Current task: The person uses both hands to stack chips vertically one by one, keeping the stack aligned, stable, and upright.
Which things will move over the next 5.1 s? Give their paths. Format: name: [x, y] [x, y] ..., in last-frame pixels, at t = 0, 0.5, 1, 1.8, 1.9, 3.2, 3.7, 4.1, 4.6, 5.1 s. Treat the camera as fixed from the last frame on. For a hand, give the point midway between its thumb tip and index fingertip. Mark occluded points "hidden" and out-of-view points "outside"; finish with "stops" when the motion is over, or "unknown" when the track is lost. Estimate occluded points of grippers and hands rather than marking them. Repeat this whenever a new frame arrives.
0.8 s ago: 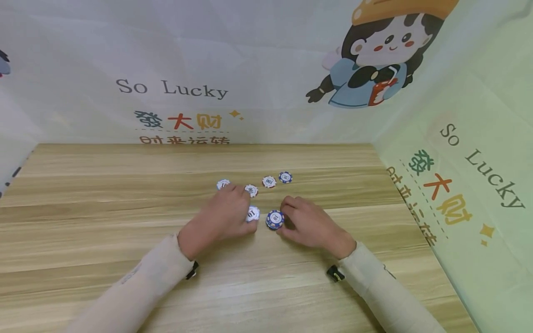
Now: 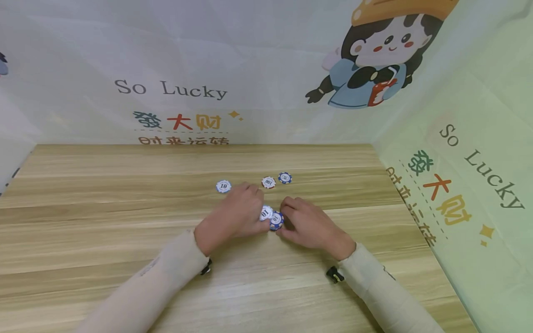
light blue and white 10 poker chip: [266, 213] [274, 216] stops
left hand: [255, 214] [263, 214] [266, 214] [260, 218] stops
right hand: [272, 219] [272, 219] [273, 218] [273, 219] [273, 219] [273, 219] [279, 213] [282, 202] [281, 183] [276, 179]

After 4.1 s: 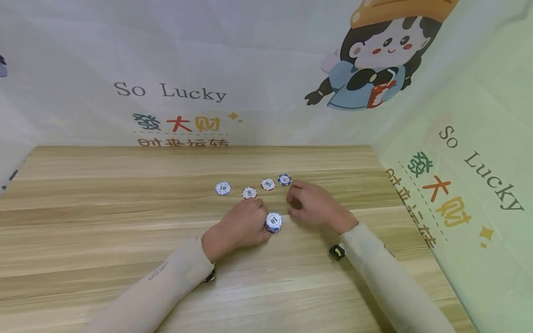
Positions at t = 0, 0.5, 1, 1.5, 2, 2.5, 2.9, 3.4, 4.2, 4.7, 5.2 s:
dark blue poker chip: [285, 179] [285, 179] [284, 180] [285, 187] [286, 193] [289, 201] [289, 205] [287, 208] [277, 217] stops
right hand: [281, 203] [281, 185] [275, 180] [278, 187] [280, 194] [282, 200] [282, 204] [280, 207] [271, 214] [268, 216] [267, 217]

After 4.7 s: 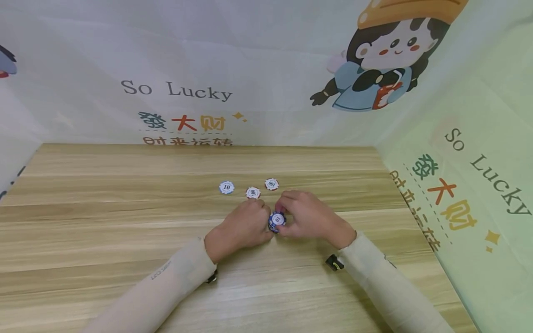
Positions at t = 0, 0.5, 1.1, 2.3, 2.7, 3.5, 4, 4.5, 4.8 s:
red and white poker chip: [253, 192] [253, 192] [253, 192] [253, 192] [257, 193] [254, 197] [256, 202] [264, 210] [271, 216]
left hand: [259, 222] [259, 222] [260, 222] [251, 193] [249, 190] [247, 194] [250, 198] [257, 207] [264, 211]

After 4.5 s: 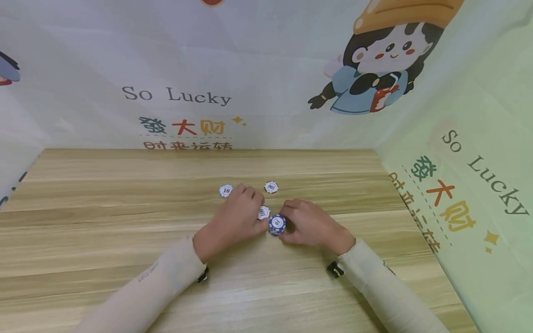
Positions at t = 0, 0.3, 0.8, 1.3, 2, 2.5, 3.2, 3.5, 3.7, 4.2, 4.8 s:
red and white poker chip: [263, 213] [271, 218] [278, 221] stops
light blue and white 10 poker chip: [226, 191] [226, 191] [226, 191] [226, 191] [226, 191] [228, 191] [231, 191] [230, 191] [229, 191] [235, 194] [247, 203]
left hand: [257, 209] [264, 214] [270, 217] [271, 216] [261, 203] [243, 191] [226, 188] [223, 189] [222, 191] [230, 191] [243, 199]

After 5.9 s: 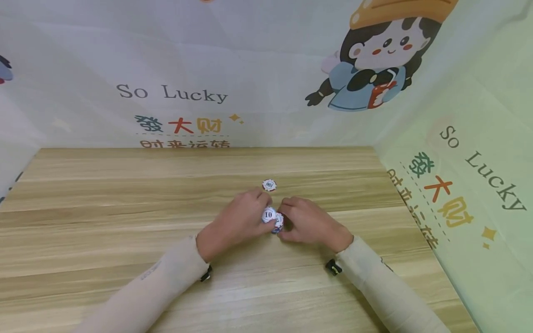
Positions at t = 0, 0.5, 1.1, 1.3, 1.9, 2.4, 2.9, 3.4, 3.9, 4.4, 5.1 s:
left hand: [265, 209] [271, 213] [267, 218] [263, 220] stops
right hand: [272, 222] [273, 220] [274, 221] [277, 220] [277, 208] [274, 198] [271, 192] [270, 189] [267, 186] [265, 184] [260, 184]

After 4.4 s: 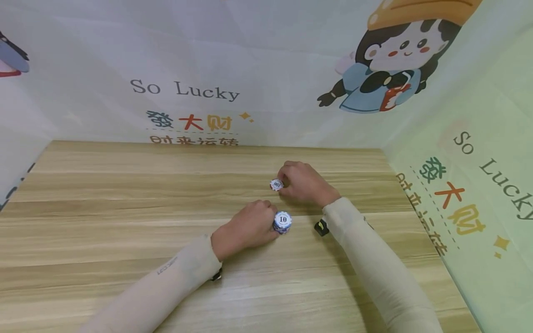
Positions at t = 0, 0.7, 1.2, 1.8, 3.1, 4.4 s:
red and white poker chip: [277, 184] [277, 184] [276, 184] [275, 185] [286, 192] [295, 206]
right hand: [272, 184] [267, 183] [265, 184] [266, 185] [277, 194] [285, 205]

